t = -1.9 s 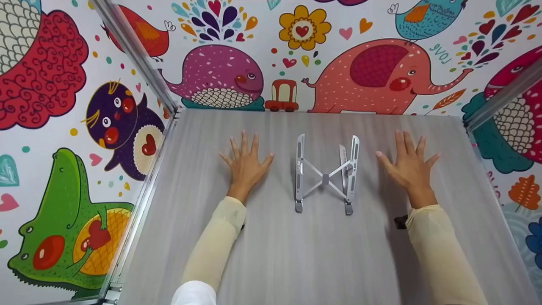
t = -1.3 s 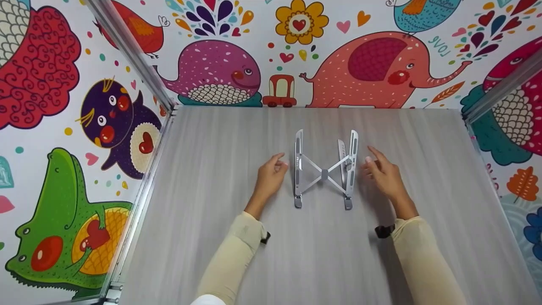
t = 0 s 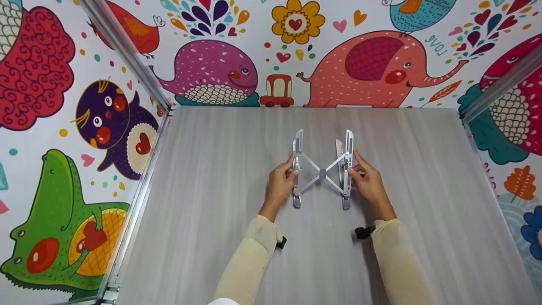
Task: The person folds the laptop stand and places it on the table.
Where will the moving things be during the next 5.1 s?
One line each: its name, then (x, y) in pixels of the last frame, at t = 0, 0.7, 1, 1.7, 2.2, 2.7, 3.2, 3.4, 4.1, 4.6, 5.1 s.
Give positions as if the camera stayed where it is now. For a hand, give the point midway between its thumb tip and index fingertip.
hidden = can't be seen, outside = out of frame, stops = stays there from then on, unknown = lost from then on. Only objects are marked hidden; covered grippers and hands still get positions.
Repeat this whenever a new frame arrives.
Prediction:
left hand: (294, 167) (300, 167) (305, 167) (316, 169) (319, 169) (315, 170) (314, 173) (315, 180) (318, 197) stops
right hand: (351, 164) (348, 164) (344, 165) (335, 167) (331, 167) (329, 168) (327, 169) (332, 163) (321, 141) (320, 142) (329, 142)

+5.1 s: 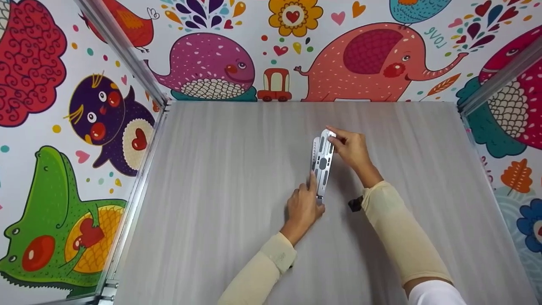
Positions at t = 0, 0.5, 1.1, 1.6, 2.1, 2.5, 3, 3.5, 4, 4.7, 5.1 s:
left hand: (317, 192) (313, 190) (307, 185) (300, 176) (299, 175) (295, 177) (290, 183) (291, 182) (291, 183) (290, 179) (287, 168)
right hand: (327, 136) (336, 137) (342, 139) (344, 140) (342, 139) (355, 137) (343, 154) (340, 156) (340, 155) (345, 161) (347, 171)

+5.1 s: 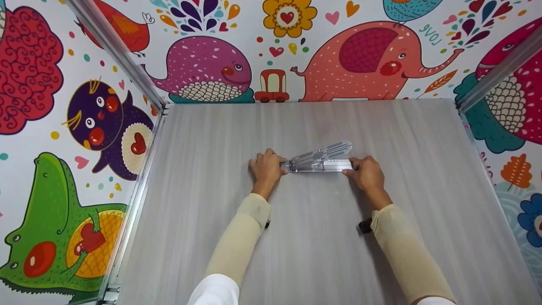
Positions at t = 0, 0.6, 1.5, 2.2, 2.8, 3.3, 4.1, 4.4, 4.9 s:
left hand: (286, 169) (286, 158) (287, 157) (312, 159) stops
right hand: (346, 170) (346, 181) (346, 186) (350, 184) (350, 185) (349, 188) (336, 199) (333, 201) (325, 206)

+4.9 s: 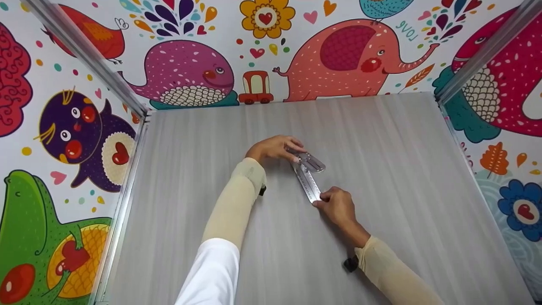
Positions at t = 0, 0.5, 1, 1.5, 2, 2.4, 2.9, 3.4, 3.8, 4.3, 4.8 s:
left hand: (303, 160) (304, 159) (311, 159) (311, 159) (304, 152) (293, 159) (300, 174) (299, 174) (298, 172) (298, 163) (300, 158)
right hand: (315, 205) (313, 208) (313, 208) (313, 208) (318, 185) (319, 169) (314, 171) (313, 172) (313, 168) (310, 163) (311, 157)

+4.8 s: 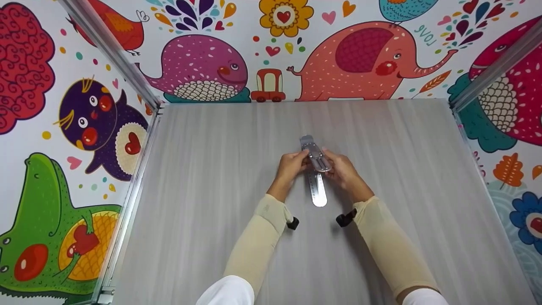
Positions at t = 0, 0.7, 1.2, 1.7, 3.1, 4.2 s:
left hand: (309, 157) (310, 163) (309, 169) (308, 176) (315, 185) (315, 181)
right hand: (321, 157) (318, 166) (317, 172) (318, 177) (318, 187) (318, 183)

